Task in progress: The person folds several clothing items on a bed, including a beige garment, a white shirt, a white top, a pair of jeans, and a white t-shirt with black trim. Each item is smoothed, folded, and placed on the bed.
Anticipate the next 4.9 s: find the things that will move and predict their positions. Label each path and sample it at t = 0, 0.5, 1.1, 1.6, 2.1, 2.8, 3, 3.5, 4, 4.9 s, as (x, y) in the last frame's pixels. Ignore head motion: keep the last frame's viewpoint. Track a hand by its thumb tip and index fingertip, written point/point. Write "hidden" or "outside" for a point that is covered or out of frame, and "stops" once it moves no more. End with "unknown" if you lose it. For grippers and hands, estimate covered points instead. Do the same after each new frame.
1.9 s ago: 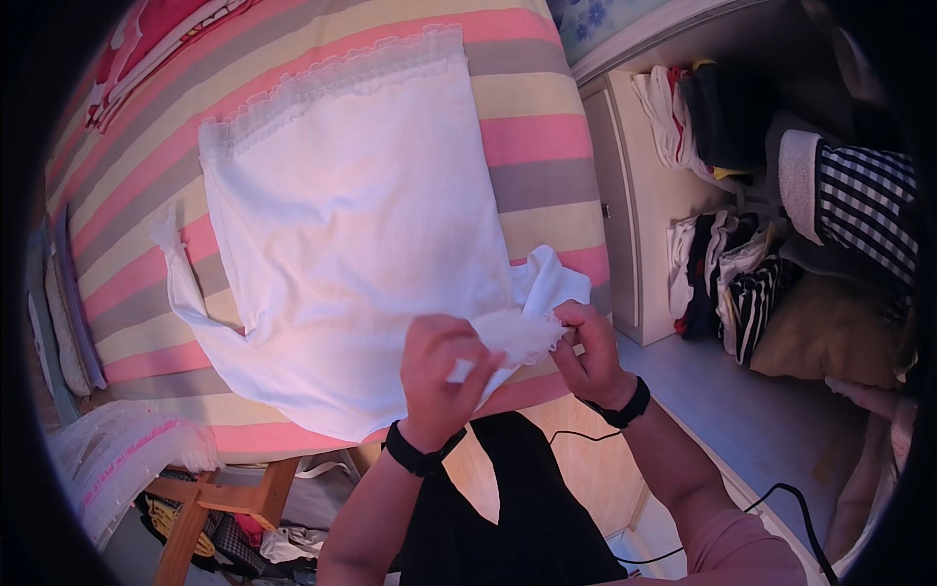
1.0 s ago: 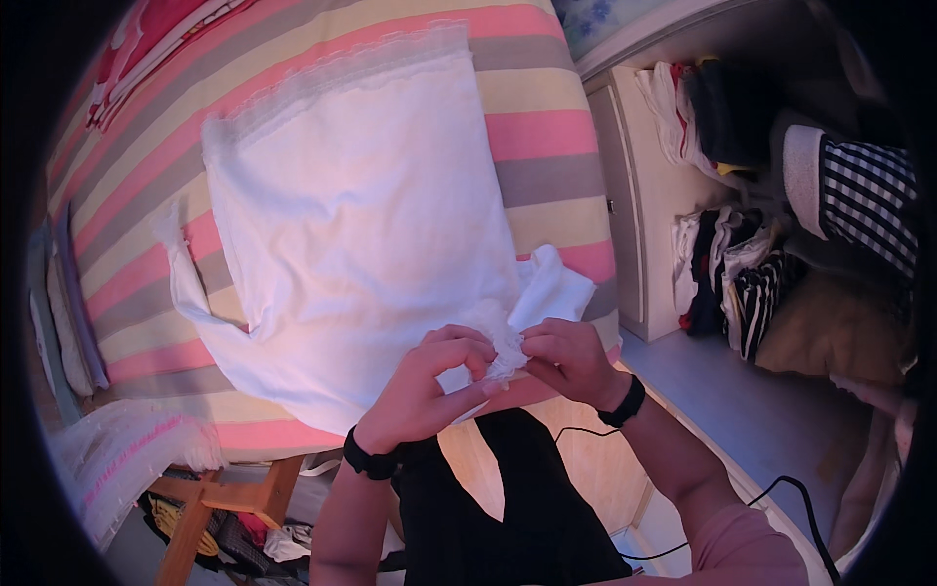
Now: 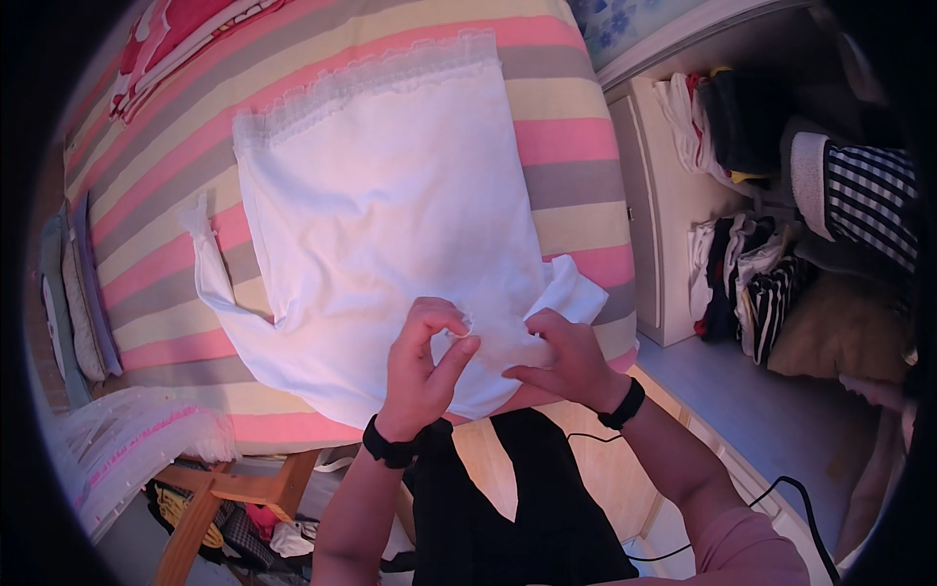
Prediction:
white long-sleeved top with lace trim: (389, 234) (381, 237) (383, 248) (382, 249) (339, 241) (395, 245) stops
left hand: (470, 335)/(464, 331) (334, 163)/(334, 144) (285, 314)/(273, 296) (248, 326)/(256, 323) (248, 326)/(236, 300) (332, 319)/(324, 308) (307, 316)/(300, 306) (355, 387)/(342, 352) (337, 384)/(336, 366) (297, 299)/(293, 293)
right hand: (519, 355)/(533, 339) (426, 334)/(449, 313) (486, 277)/(485, 232) (391, 175)/(377, 132) (250, 256)/(263, 247) (419, 141)/(441, 140) (421, 140)/(420, 124) (431, 267)/(405, 225) (424, 149)/(405, 115) (400, 226)/(373, 213)

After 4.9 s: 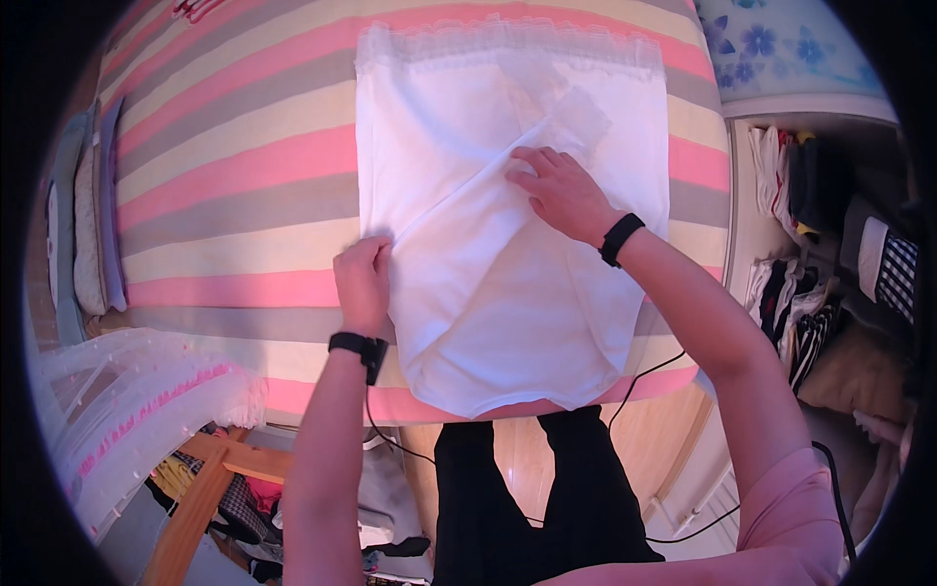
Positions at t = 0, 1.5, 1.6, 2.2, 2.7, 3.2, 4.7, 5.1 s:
white long-sleeved top with lace trim: (509, 220) (527, 209) (524, 207) (523, 239) (529, 289) (462, 283) (497, 429) outside
left hand: (394, 253)/(390, 245) (317, 207)/(340, 209) (322, 206)/(339, 214) (377, 331)/(373, 325) (574, 397)/(554, 349) (502, 396)/(490, 374) (434, 501)/(445, 468) outside
right hand: (539, 199)/(512, 178) (684, 215)/(666, 207) (675, 208)/(661, 202) (649, 311)/(648, 298) (622, 372)/(629, 344) (406, 404)/(406, 377) (583, 481)/(572, 434) outside

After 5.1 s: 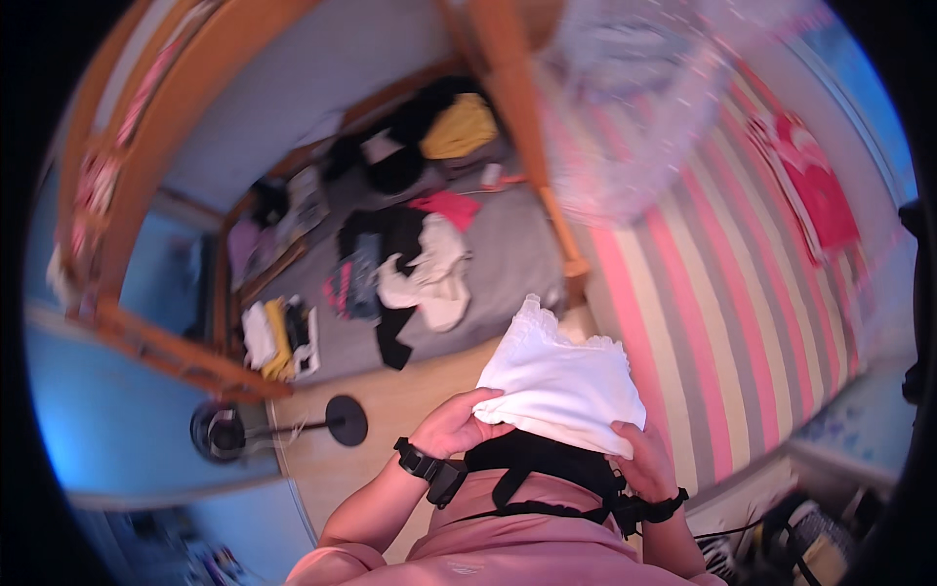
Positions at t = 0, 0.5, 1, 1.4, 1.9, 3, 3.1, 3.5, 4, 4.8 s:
white long-sleeved top with lace trim: (559, 384) (381, 398) (237, 319) (268, 326) (283, 338) hidden hidden (261, 312) stops
ripped blue jeans with pink belt: (356, 281) (356, 281) (356, 281) (356, 281) (356, 281) (296, 288) (278, 301) (250, 335) (161, 396) (543, 534)
left hand: (498, 392)/(511, 388) (317, 415)/(327, 402) (192, 345)/(189, 326) (247, 369)/(244, 364) (281, 348)/(272, 341) (223, 303)/(223, 306) (187, 315)/(190, 314) (139, 350)/(140, 353) (149, 399)/(144, 386) (404, 521)/(466, 500)
right hand: (617, 422)/(611, 406) (391, 395)/(392, 386) (235, 331)/(236, 323) (272, 353)/(277, 348) (318, 356)/(322, 350) (409, 331)/(411, 318) (396, 338)/(399, 323) (321, 358)/(328, 331) (190, 443)/(170, 397) outside

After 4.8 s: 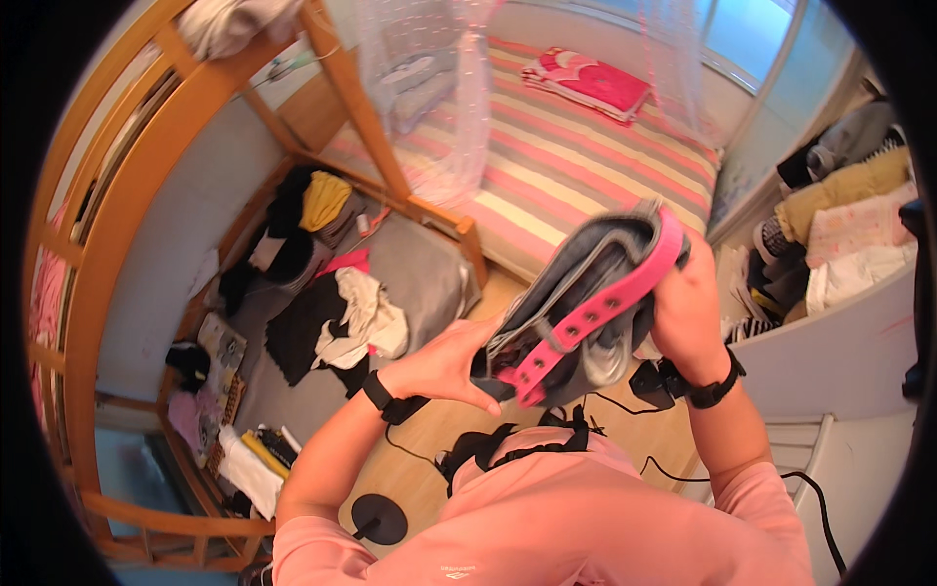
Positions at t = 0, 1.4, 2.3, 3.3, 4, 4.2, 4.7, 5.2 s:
ripped blue jeans with pink belt: (586, 311) (624, 135) (653, 144) (606, 251) (607, 244) (611, 234) (587, 207) (589, 219)
left hand: (491, 398)/(512, 304) (529, 17)/(530, 26) (577, 57)/(576, 59) (573, 318)/(577, 311) (618, 346)/(613, 337) (608, 322)/(607, 321) (524, 280)/(528, 279) (532, 289)/(531, 288)
right hand: (637, 250)/(613, 226) (761, 89)/(752, 82) (736, 181)/(742, 174) (655, 323)/(654, 320) (696, 207)/(692, 211) (706, 194)/(702, 196) (609, 130)/(619, 131) (630, 197)/(640, 198)

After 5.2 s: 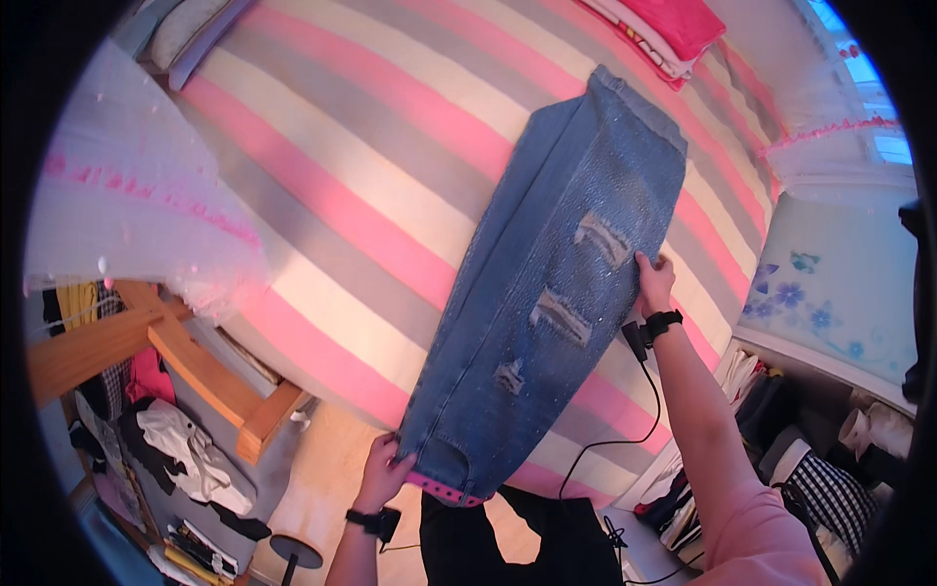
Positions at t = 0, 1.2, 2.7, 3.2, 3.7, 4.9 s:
ripped blue jeans with pink belt: (545, 286) (550, 358) (538, 248) (538, 248) (555, 208) (552, 187)
left hand: (410, 461)/(408, 450) (552, 285)/(569, 234) (465, 234)/(458, 217) (481, 159)/(482, 162) (525, 135)/(531, 134) (463, 97)/(464, 93)
right hand: (640, 247)/(653, 246) (609, 406)/(591, 373) (624, 244)/(627, 235) (644, 205)/(658, 210) (635, 253)/(659, 233) (636, 265)/(661, 239)

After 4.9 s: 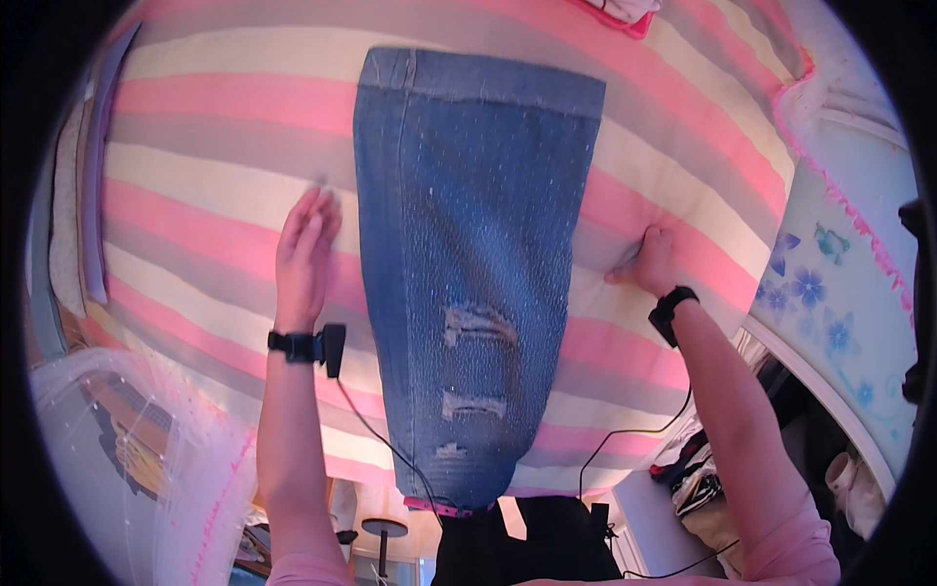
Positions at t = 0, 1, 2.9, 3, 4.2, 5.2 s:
ripped blue jeans with pink belt: (468, 271) (460, 364) (465, 424) (467, 438) (462, 403) (472, 400)
left hand: (317, 217)/(323, 191) (425, 503)/(421, 485) (426, 505)/(426, 492) (425, 514)/(427, 502) (405, 430)/(407, 419) (425, 412)/(419, 384)
right hand: (612, 279)/(645, 234) (486, 491)/(490, 471) (512, 501)/(509, 482) (514, 510)/(510, 491) (510, 410)/(552, 385) (530, 395)/(552, 365)

